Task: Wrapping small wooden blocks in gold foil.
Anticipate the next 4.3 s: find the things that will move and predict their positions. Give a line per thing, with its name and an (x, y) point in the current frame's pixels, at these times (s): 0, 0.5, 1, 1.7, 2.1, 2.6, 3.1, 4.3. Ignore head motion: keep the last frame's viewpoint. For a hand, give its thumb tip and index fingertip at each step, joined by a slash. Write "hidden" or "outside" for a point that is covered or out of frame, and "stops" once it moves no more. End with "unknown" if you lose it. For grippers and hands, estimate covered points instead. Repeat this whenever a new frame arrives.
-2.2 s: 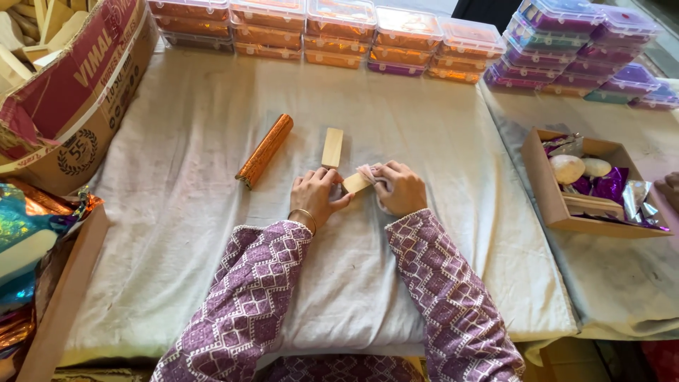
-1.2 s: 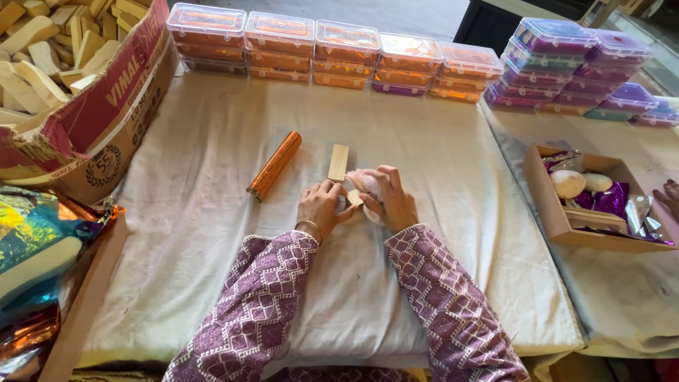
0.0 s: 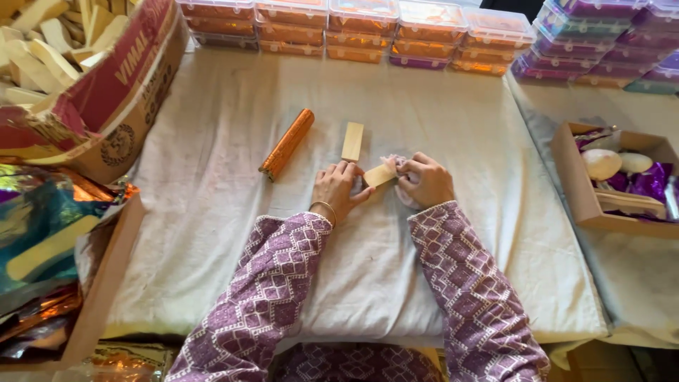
pale pink cloth: (401, 175) (365, 172) (366, 172) (370, 171) (403, 172) (395, 183) (400, 174) (415, 158)
left hand: (373, 189)/(359, 173) (362, 182)/(351, 158) (356, 180)/(354, 158) (358, 183)/(360, 154) (373, 188)/(362, 171) (368, 188)/(356, 176) (368, 184)/(356, 173) (359, 180)/(365, 163)
right hand: (398, 178)/(398, 171) (375, 183)/(362, 166) (377, 182)/(370, 170) (384, 180)/(382, 168) (406, 167)/(404, 160) (391, 178)/(386, 165) (401, 170)/(397, 160) (417, 157)/(415, 146)

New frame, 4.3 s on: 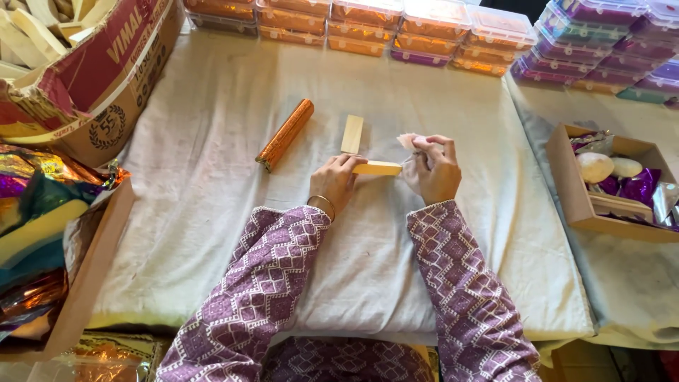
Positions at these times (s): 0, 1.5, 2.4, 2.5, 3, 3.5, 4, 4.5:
small wooden block: (378, 169) (424, 123) (419, 148) stops
small wooden block: (352, 135) (352, 135) (367, 158) (369, 162) (371, 165) (378, 165) (380, 165) (375, 167)
pale pink cloth: (414, 156) (431, 154) (387, 161) (394, 160) (382, 168) (366, 170) (364, 171) (385, 168)
left hand: (356, 176)/(363, 158) (362, 165)/(359, 136) (360, 170)/(358, 155) (362, 175)/(359, 159) (363, 172)/(356, 159) (365, 180)/(360, 146) stops
right hand: (416, 155)/(414, 143) (432, 142)/(445, 129) (395, 168)/(392, 155) (398, 167)/(394, 154) (385, 175)/(384, 161) (377, 183)/(368, 165) (376, 185)/(365, 167) (390, 176)/(384, 163)

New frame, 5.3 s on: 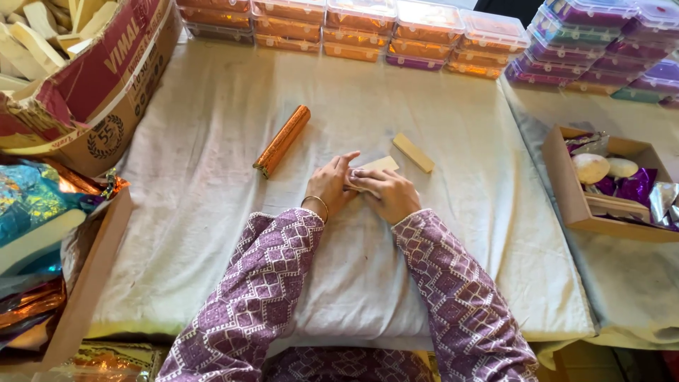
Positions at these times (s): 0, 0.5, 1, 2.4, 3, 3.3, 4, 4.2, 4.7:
pale pink cloth: (360, 180) (359, 181) (364, 174) (370, 172) (366, 179) (385, 174) (366, 175) (372, 170) (382, 176)
right hand: (365, 190)/(355, 177) (366, 192)/(359, 181) (376, 186)/(368, 173) (377, 184)/(375, 172) (371, 188)/(366, 176) (389, 175)/(385, 164) (370, 187)/(364, 173) (381, 178)/(376, 166) (389, 177)/(381, 167)

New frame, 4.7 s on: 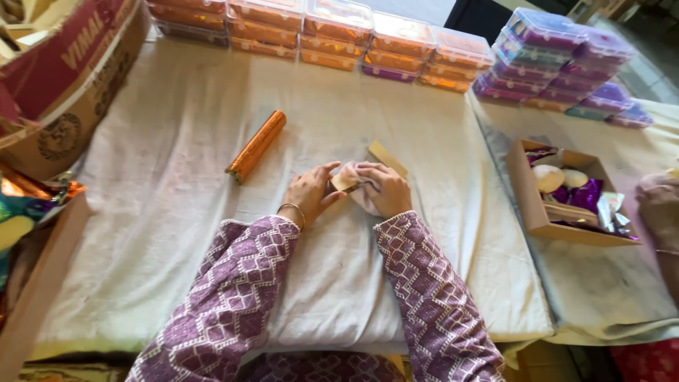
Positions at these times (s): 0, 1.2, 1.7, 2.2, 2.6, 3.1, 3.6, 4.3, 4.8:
pale pink cloth: (358, 181) (347, 173) (342, 185) (339, 185) (342, 179) (342, 182) (341, 182) (364, 176) (358, 178)
right hand: (365, 182)/(357, 172) (356, 187)/(350, 170) (350, 190)/(345, 182) (344, 191)/(338, 180) (354, 188)/(350, 181) (352, 188)/(347, 180) (350, 189)/(345, 180) (369, 174)/(364, 164) (362, 180)/(358, 171)

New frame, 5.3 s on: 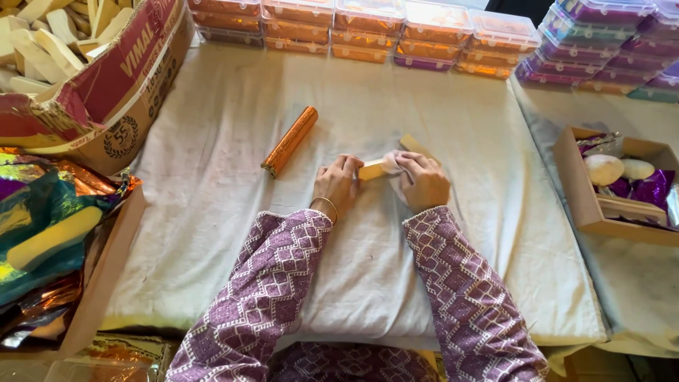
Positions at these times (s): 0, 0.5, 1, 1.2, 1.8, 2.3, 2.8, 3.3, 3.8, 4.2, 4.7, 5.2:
small wooden block: (376, 169) (375, 172) (376, 172) (374, 173) (381, 173) (380, 177) (379, 175) (372, 170) (374, 172) (370, 179) (368, 182) (381, 170)
pale pink cloth: (396, 171) (385, 169) (387, 169) (375, 170) (392, 169) (398, 172) (391, 174) (387, 172) (386, 166) (377, 175) (375, 180) (496, 172)
right hand: (403, 170)/(399, 163) (388, 179)/(385, 165) (394, 176)/(388, 163) (383, 179)/(380, 167) (396, 173)/(392, 165) (402, 175)/(398, 163) (390, 177)/(387, 165) (389, 177)/(385, 163) (387, 179)/(379, 164) (381, 183)/(376, 168) (387, 183)/(383, 174) (460, 163)/(475, 144)

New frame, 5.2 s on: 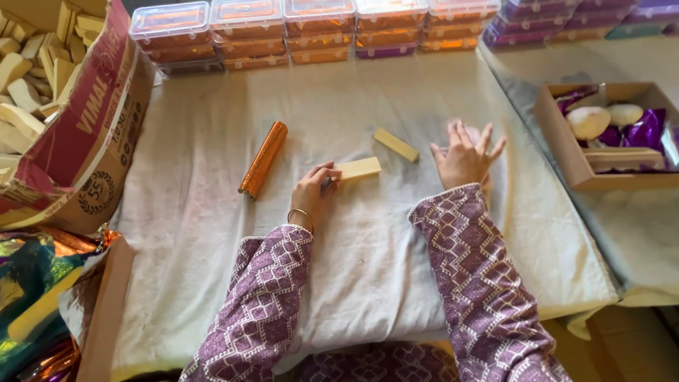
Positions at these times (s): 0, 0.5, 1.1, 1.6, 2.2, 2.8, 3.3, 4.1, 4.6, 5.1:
small wooden block: (396, 145) (395, 127) (355, 164) (354, 164) stops
pale pink cloth: (473, 149) (459, 156) stops
left hand: (336, 181)/(337, 173) (335, 183)/(329, 156) (337, 180)/(331, 159) (336, 181)/(330, 162) (333, 181)/(319, 150) (333, 179)/(319, 148) (331, 176)/(319, 149) (330, 178)/(317, 148) (329, 176)/(317, 153) (333, 178)/(319, 171)
right hand: (435, 146)/(446, 124) (400, 145)/(403, 125) (365, 171)/(363, 152) (369, 176)/(364, 150) (369, 175)/(365, 148) (370, 174)/(368, 145) stops

